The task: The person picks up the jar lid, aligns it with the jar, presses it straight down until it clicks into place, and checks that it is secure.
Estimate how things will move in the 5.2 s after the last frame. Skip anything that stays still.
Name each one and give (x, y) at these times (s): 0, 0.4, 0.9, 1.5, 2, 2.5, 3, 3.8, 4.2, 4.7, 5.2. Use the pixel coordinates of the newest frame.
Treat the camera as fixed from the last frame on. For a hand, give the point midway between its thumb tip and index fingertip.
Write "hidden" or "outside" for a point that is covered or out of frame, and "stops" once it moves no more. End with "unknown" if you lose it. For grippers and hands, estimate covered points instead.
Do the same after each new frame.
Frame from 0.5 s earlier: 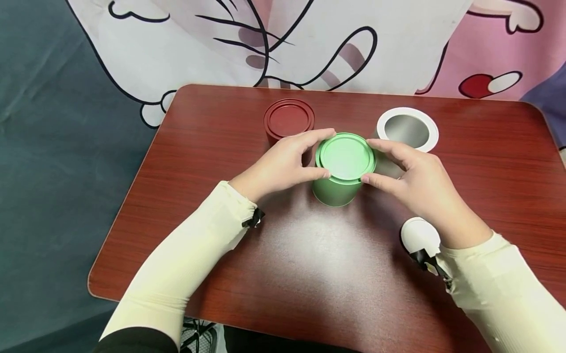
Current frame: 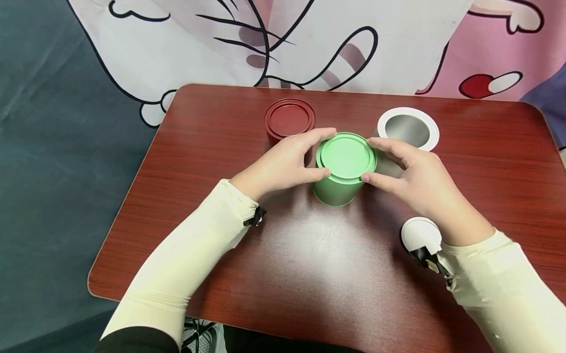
left hand: (333, 150) (332, 151) (331, 151) (333, 150) (334, 151) (331, 154) (336, 161) (345, 180) (351, 190) (360, 204) (366, 216)
right hand: (366, 160) (366, 160) (366, 158) (363, 157) (359, 158) (363, 161) (370, 168) (384, 185) (387, 194) (396, 205) (402, 216)

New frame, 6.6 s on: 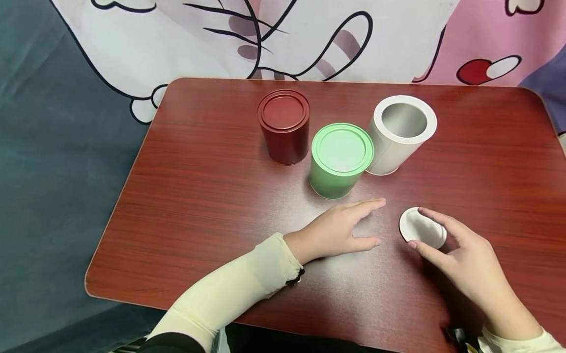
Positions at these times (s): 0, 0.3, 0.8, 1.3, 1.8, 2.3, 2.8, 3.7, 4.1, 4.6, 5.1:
white jar lid: (422, 228) (422, 228) (422, 228) (422, 228) (422, 228) (421, 225) (419, 225) (417, 216) (422, 212) (421, 208) (424, 202)
left hand: (383, 222) (389, 223) (398, 226) (403, 228) (406, 225) (411, 222) (410, 220) (404, 211) (406, 209) (404, 203) (404, 196)
right hand: (417, 229) (420, 231) (427, 235) (435, 237) (441, 237) (441, 237) (439, 236) (433, 228) (439, 225) (439, 219) (443, 211)

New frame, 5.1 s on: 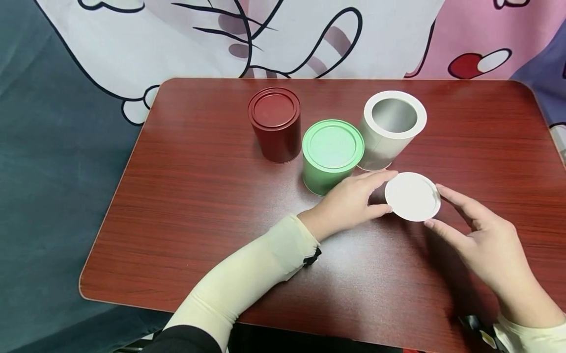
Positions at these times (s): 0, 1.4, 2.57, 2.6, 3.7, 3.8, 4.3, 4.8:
white jar lid: (412, 196) (414, 184) (428, 165) (428, 164) (410, 138) (408, 136) (404, 130) (400, 122)
left hand: (396, 192) (396, 180) (408, 161) (408, 160) (393, 134) (393, 131) (389, 124) (386, 117)
right hand: (434, 206) (436, 194) (455, 177) (455, 176) (431, 145) (430, 142) (424, 135) (421, 125)

